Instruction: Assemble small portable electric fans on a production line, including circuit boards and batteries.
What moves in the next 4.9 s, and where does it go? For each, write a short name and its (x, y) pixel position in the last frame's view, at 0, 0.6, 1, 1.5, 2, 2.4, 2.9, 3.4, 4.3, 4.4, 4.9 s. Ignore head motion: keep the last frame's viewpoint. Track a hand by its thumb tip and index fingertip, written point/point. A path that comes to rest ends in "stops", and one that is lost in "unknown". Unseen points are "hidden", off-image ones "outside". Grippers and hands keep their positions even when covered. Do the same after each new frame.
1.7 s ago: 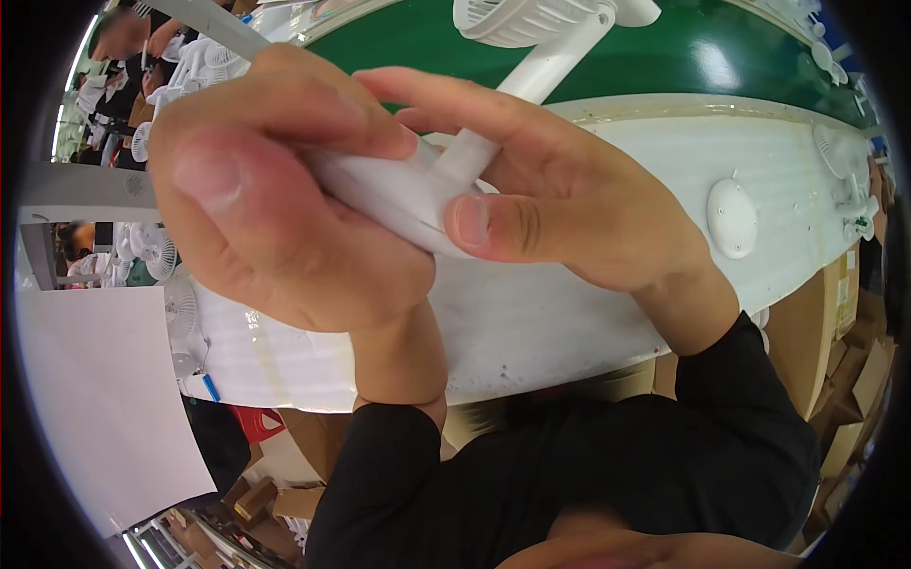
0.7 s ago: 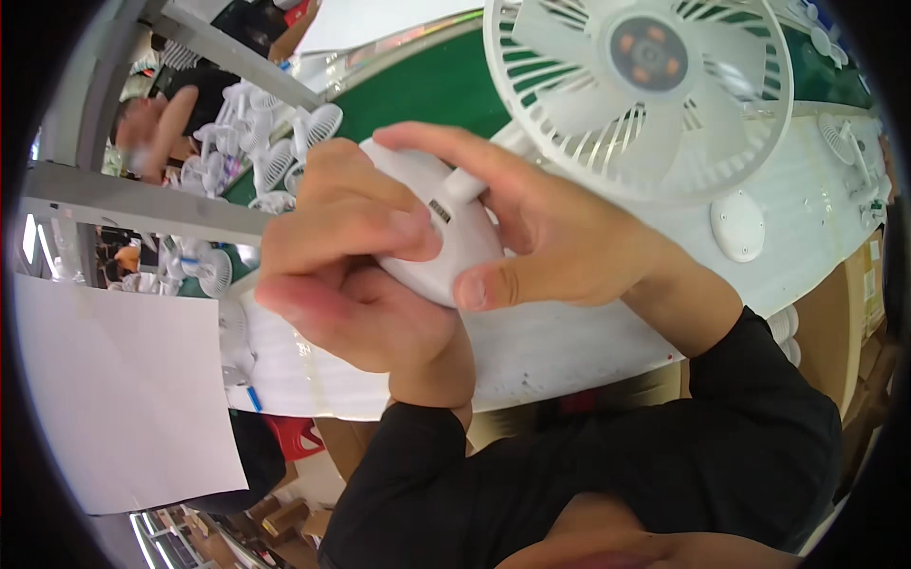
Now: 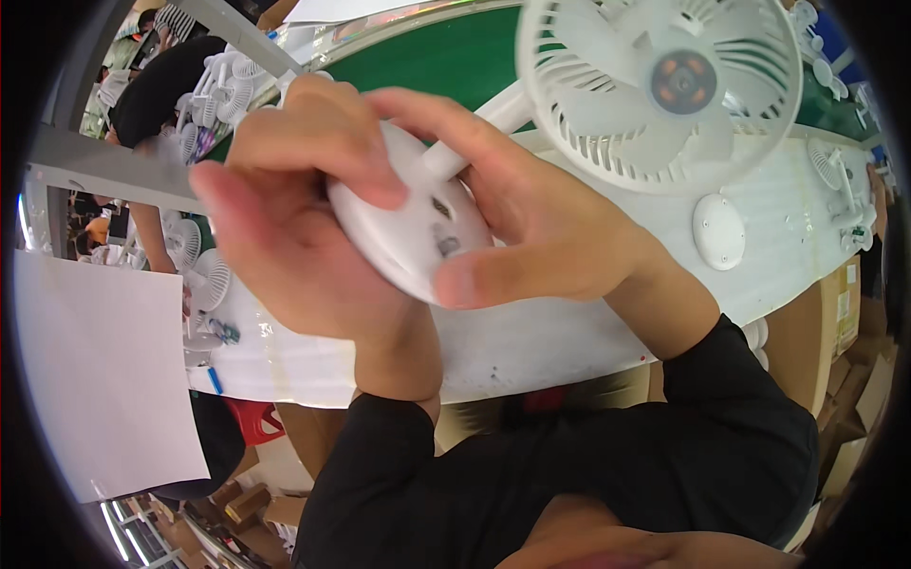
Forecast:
white portable fan: (498, 128) (465, 159) (408, 167) (447, 146) (522, 123) (451, 178) (357, 98) (586, 48) (667, 45) stops
white portable fan: hidden hidden hidden hidden hidden hidden (321, 112) (321, 112) (479, 85) (485, 76) (518, 96)
blue cylindrical battery: hidden hidden hidden hidden hidden hidden (344, 164) (344, 164) (516, 181) (524, 164) (544, 181)
left hand: (189, 182)/(365, 157) (229, 158)/(394, 167) (243, 131)/(398, 97) (190, 225)/(367, 128) (193, 306)/(405, 197) (168, 275)/(346, 150) (426, 62)/(428, 24) (579, 262)/(612, 213) (411, 85)/(420, 57) (425, 82)/(434, 53) (463, 94)/(477, 68)
right hand: (430, 289)/(378, 119) (437, 294)/(399, 77) (448, 297)/(400, 39) (464, 304)/(401, 37) (464, 293)/(382, 70) (470, 287)/(379, 57) (509, 176)/(459, 54) (602, 73)/(595, 29) (518, 98)/(514, 66) (534, 89)/(532, 57) (538, 96)/(538, 86)

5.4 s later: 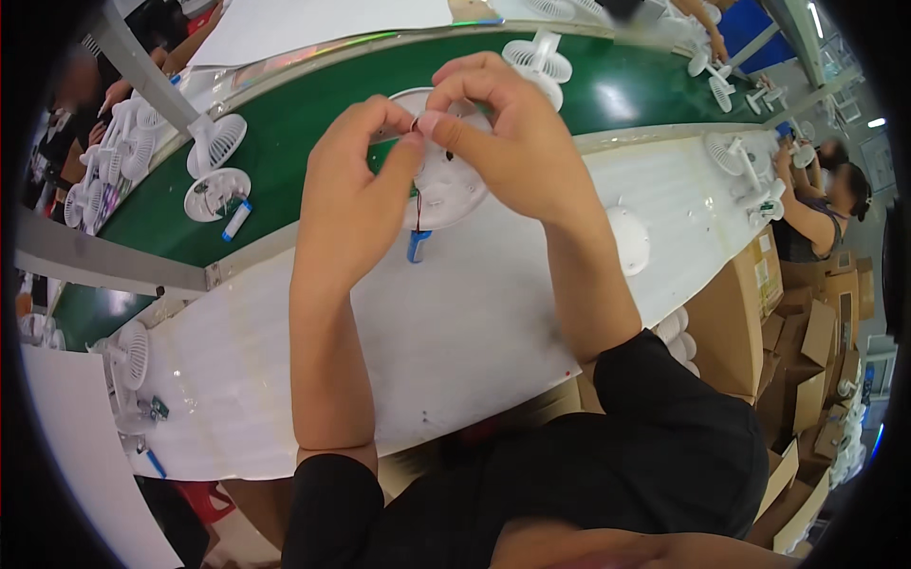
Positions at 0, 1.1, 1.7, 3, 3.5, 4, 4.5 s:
white portable fan: (441, 171) (411, 181) (409, 179) (420, 178) (490, 214) (495, 244) (495, 244)
white portable fan: hidden hidden hidden (497, 50) (505, 52) (489, 27) (321, 418)
blue cylindrical battery: (416, 245) (450, 232) (444, 233) (442, 248) (448, 267) (453, 285) (453, 285)
left hand: (411, 161)/(409, 142) (388, 157)/(399, 134) (370, 155)/(382, 141) (392, 176)/(418, 125) (515, 301)/(537, 276) (426, 186)/(432, 114) (303, 454)/(271, 453)
right hand: (436, 134)/(431, 126) (420, 134)/(403, 123) (408, 135)/(398, 128) (499, 79)/(503, 75) (511, 87)/(515, 85) (590, 44)/(577, 30) (413, 330)/(410, 338)

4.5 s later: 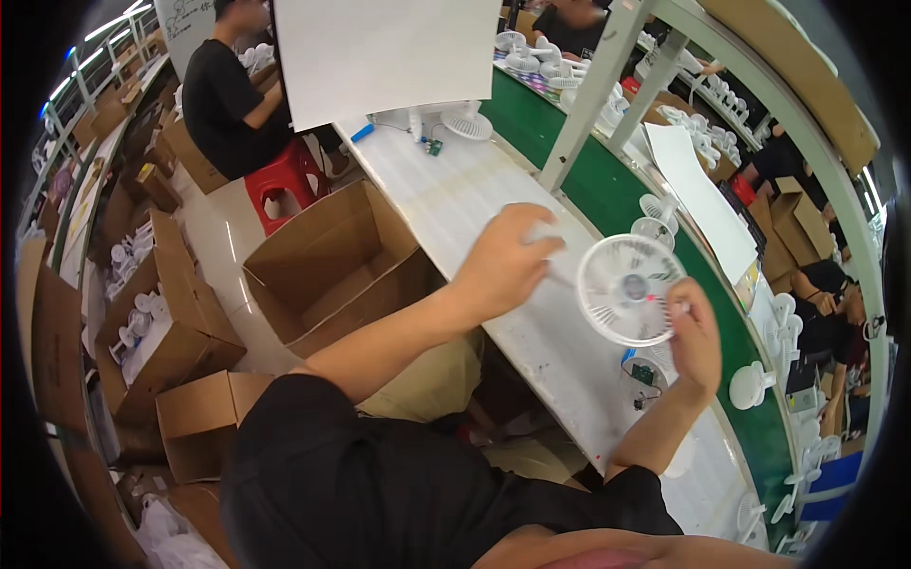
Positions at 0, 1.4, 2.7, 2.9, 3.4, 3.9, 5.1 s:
white portable fan: (643, 373) (643, 373) (643, 373) (643, 373) (643, 373) (671, 351) (662, 267)
white portable fan: (605, 277) (323, 98) hidden hidden hidden hidden hidden
white portable fan: (655, 225) (655, 225) (655, 225) (655, 225) (655, 225) (655, 225) (734, 459)
blue cylindrical battery: (631, 350) (631, 350) (631, 350) (631, 350) (631, 350) (639, 357) (638, 313)
left hand: (545, 272)/(564, 248) (324, 115)/(323, 118) (361, 199)/(366, 196) (475, 252)/(483, 252) (684, 340)/(701, 334) (681, 332)/(687, 333) (667, 234)/(690, 242)
right hand: (677, 304)/(672, 305) (505, 276)/(507, 267) (486, 265)/(488, 262) (544, 255)/(537, 251) (716, 321)/(717, 321) (725, 328)/(725, 321) (761, 469)/(751, 482)

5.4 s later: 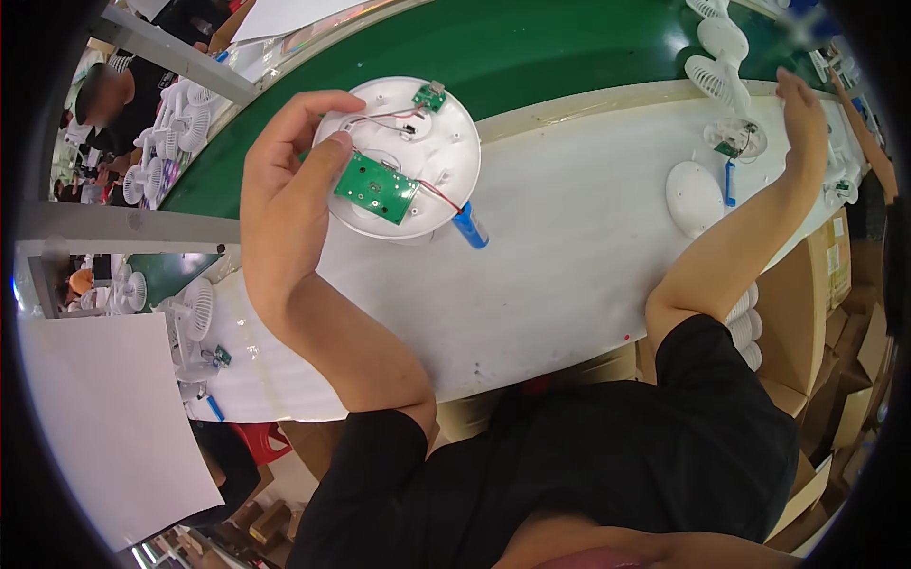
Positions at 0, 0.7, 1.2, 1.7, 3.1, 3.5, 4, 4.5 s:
white portable fan: (399, 159) (393, 82) (456, 101) (458, 106) (429, 119) (432, 77) (400, 104) (407, 102)
round white base cover: (695, 199) (695, 199) (695, 199) (695, 199) (695, 199) (629, 166) (463, 70) (451, 63)
blue cylindrical battery: (471, 228) (476, 24) (480, 1) (448, 67) (408, 104) (429, 72) hidden hidden
left hand: (340, 142)/(356, 102) (339, 89)/(347, 61) (389, 98)/(404, 67) (395, 96)/(399, 42) (350, 116)/(363, 92) (375, 96)/(362, 43) (384, 96)/(382, 68) (394, 89)/(386, 61)
right hand: (781, 69)/(778, 73) outside/(471, 6) (490, 32)/outside (476, 62)/(469, 51) (715, 181)/(725, 209) (638, 188)/(656, 151) (513, 45)/(502, 3) (510, 23)/(498, 4)

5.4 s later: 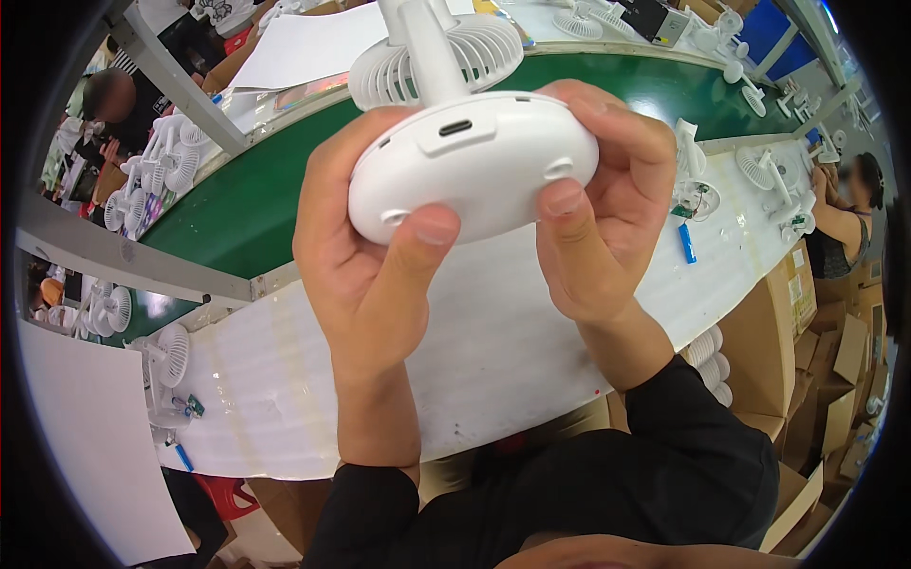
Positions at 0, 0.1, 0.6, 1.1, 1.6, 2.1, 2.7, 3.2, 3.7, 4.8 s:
white portable fan: (455, 121) (456, 124) (501, 162) (385, 319) (415, 315) (446, 302) (521, 340) (473, 310) (497, 294) (454, 288)
round white base cover: (473, 182) (476, 188) (537, 241) (377, 368) (396, 406) (408, 394) (465, 443) (432, 430) (389, 428) (359, 404)
left hand: (444, 198)/(397, 108) (449, 220)/(391, 114) (501, 272)/(456, 180) (194, 251)/(252, 242) (230, 431)/(352, 320) (220, 350)/(360, 293) (170, 357)/(309, 318) (201, 338)/(352, 317) (211, 300)/(369, 291) (180, 298)/(312, 256)
right hand: (535, 186)/(569, 91) (531, 209)/(578, 94) (505, 267)/(521, 186) (405, 324)/(379, 263) (402, 358)/(336, 263) (407, 339)/(349, 225) (396, 396)/(323, 246) (392, 358)/(341, 225) (430, 399)/(357, 170) (405, 376)/(327, 192)

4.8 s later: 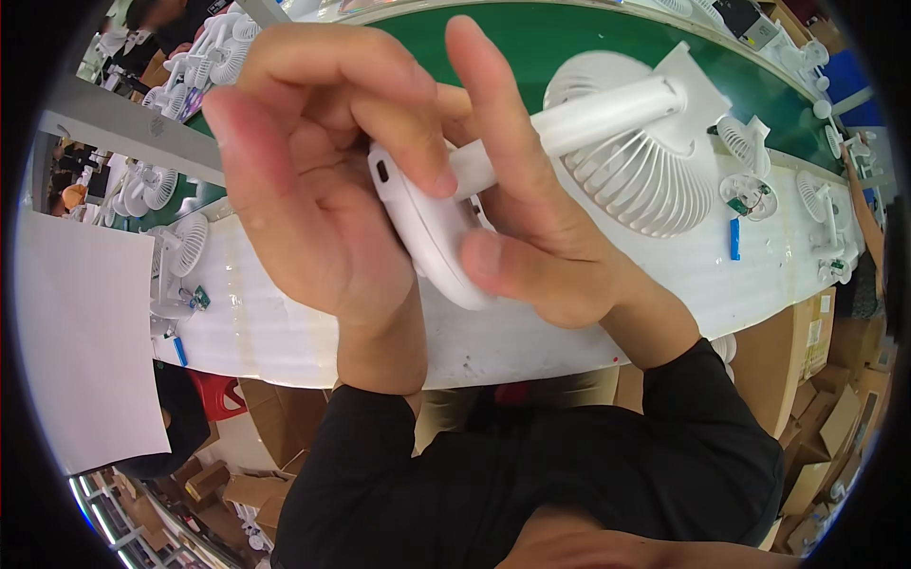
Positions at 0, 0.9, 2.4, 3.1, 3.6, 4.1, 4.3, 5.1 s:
white portable fan: (555, 149) (521, 163) (509, 32) (549, 78) (549, 78) (549, 78) (549, 78) hidden
white portable fan: (746, 171) (746, 171) (746, 171) (785, 203) (783, 227) outside outside outside
round white base cover: (416, 242) (370, 244) (476, 88) (557, 104) (557, 104) (557, 104) (557, 104) hidden
left hand: (199, 123)/(378, 90) (177, 132)/(342, 97) (225, 71)/(262, 28) (216, 77)/(255, 70) (568, 456)/(582, 452) (557, 465)/(541, 446) (490, 484)/(470, 470) (463, 473)/(460, 470)
right hand: (448, 270)/(409, 37) (436, 321)/(446, 41) (488, 123)/(471, 79) (771, 179)/(781, 160) (736, 193)/(738, 171) (581, 460)/(579, 429) (544, 493)/(539, 463) (497, 461)/(480, 455)

